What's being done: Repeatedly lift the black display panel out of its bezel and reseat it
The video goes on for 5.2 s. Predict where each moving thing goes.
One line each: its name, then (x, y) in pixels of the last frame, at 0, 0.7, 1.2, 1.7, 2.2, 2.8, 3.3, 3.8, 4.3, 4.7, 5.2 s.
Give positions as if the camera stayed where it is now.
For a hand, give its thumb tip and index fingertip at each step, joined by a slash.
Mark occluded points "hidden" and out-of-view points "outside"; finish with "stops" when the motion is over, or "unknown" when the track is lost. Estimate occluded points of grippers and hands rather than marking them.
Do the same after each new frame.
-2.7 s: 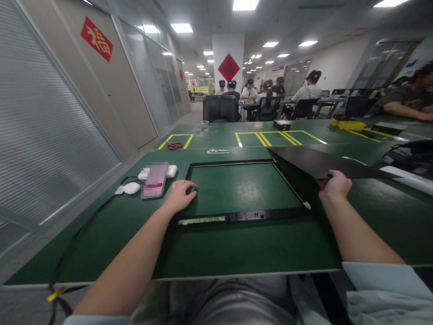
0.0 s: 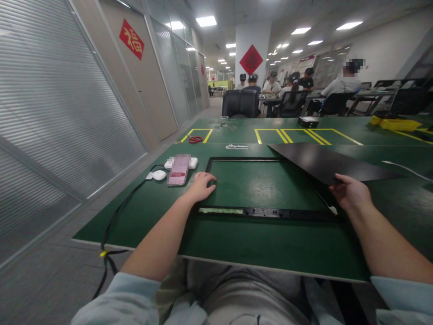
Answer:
black display panel: (323, 162) (284, 165) (279, 169) (275, 173) (265, 173) (249, 172) (251, 174) (256, 179) stops
left hand: (214, 186)/(216, 182) (211, 174)/(208, 165) (211, 173)/(208, 165) (207, 168)/(207, 164) (210, 173)/(212, 169) (206, 172)/(208, 166) (205, 172)/(206, 168) (211, 175)/(211, 172) (215, 175)/(214, 173) (214, 176)/(214, 172) (213, 178)/(214, 171)
right hand: (333, 178)/(339, 177) (319, 181)/(319, 174) unknown

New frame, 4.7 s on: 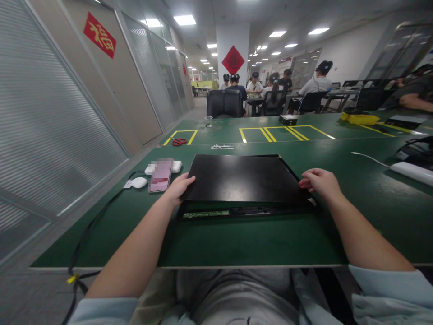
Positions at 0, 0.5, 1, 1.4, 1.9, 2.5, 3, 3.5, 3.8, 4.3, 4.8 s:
left hand: (199, 179)/(199, 175) (198, 181)/(198, 173) (198, 181)/(198, 173) (197, 181)/(199, 173) (199, 181)/(199, 172) (199, 182)/(196, 174) (200, 187)/(197, 184) (199, 187)/(194, 183) (197, 186)/(195, 183) (197, 185)/(195, 187) (195, 183)/(194, 175)
right hand: (302, 177)/(302, 177) (302, 177)/(301, 176) (301, 177)/(300, 176) (300, 178)/(297, 175) (294, 184)/(292, 180) stops

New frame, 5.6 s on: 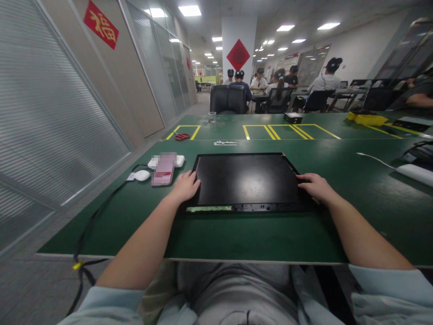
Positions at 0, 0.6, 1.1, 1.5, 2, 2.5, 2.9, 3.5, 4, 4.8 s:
left hand: (198, 180)/(196, 174) (198, 180)/(196, 174) (198, 180)/(196, 174) (196, 180)/(198, 175) (196, 180)/(197, 174) (197, 179)/(196, 173) (196, 180)/(197, 173) (197, 180)/(196, 173) (194, 180)/(198, 172) (196, 172)/(194, 164)

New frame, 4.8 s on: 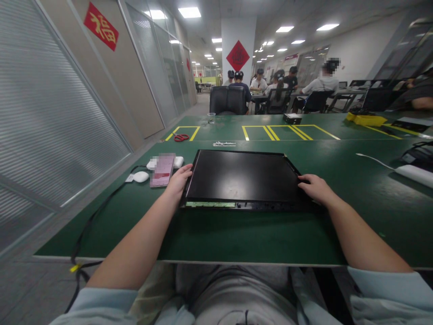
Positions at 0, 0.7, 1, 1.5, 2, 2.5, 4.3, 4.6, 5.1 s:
black display panel: (245, 176) (245, 175) (245, 176) (245, 175) (245, 174) (247, 168) hidden (331, 160) (324, 159)
left hand: (195, 173)/(193, 165) (197, 171)/(199, 168) (205, 176)/(200, 172) (205, 176)/(200, 172) (203, 174)/(200, 170) (200, 172)/(195, 166) (203, 181)/(204, 177) stops
right hand: (299, 183)/(295, 180) (299, 183)/(295, 180) (299, 183)/(295, 180) (299, 183)/(295, 180) (299, 183)/(296, 178) (301, 175)/(304, 172) unknown

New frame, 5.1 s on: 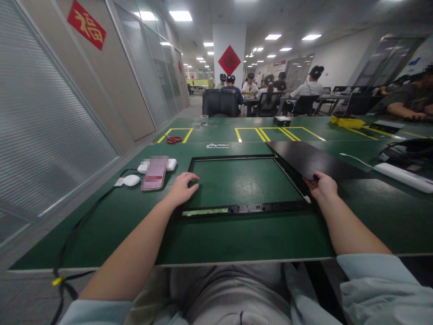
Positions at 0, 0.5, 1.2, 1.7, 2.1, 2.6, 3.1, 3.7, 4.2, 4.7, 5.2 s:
black display panel: (311, 159) (311, 160) (288, 158) (258, 163) (248, 165) (243, 163) (243, 164) (247, 164) (246, 164) (236, 166) (233, 172)
left hand: (199, 185)/(199, 182) (199, 185)/(200, 183) (198, 185)/(199, 182) (194, 175)/(191, 169) (176, 163)/(180, 163) (164, 160)/(176, 159) (153, 156)/(175, 157) (157, 155)/(189, 158) (152, 155)/(183, 157) (175, 164)/(179, 157) (182, 167)/(184, 159)
right hand: (312, 174)/(318, 171) (311, 173)/(315, 171) (298, 172)/(300, 168) (287, 176)/(287, 172) (296, 176)/(297, 171) (304, 174)/(297, 165) (304, 173)/(301, 166) (305, 172)/(303, 166) (304, 172)/(300, 167) (297, 175)/(294, 168) (296, 175)/(297, 167)

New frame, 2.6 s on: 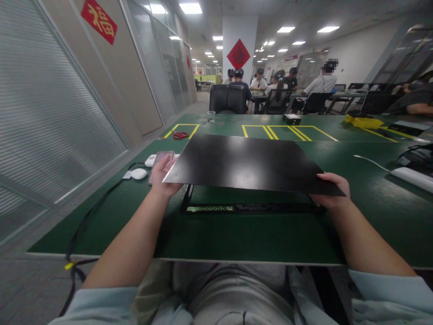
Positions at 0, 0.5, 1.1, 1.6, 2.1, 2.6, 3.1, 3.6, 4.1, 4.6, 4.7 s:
black display panel: (250, 162) (250, 162) (254, 163) (254, 162) (243, 164) (239, 170) (242, 172) stops
left hand: (171, 155)/(182, 154) (160, 151)/(181, 153) (165, 150)/(195, 154) (159, 149)/(189, 153) (181, 159)/(186, 152) (189, 162)/(190, 154) (193, 166)/(193, 160) (196, 168)/(196, 161) stops
right hand: (315, 176)/(308, 165) (314, 174)/(311, 167) (315, 173)/(314, 167) (314, 173)/(310, 168) (307, 177)/(304, 169) (305, 176)/(307, 168) (306, 175)/(308, 169) (308, 176)/(309, 170) (307, 177)/(307, 172) (306, 179)/(304, 174) (306, 179)/(303, 175)

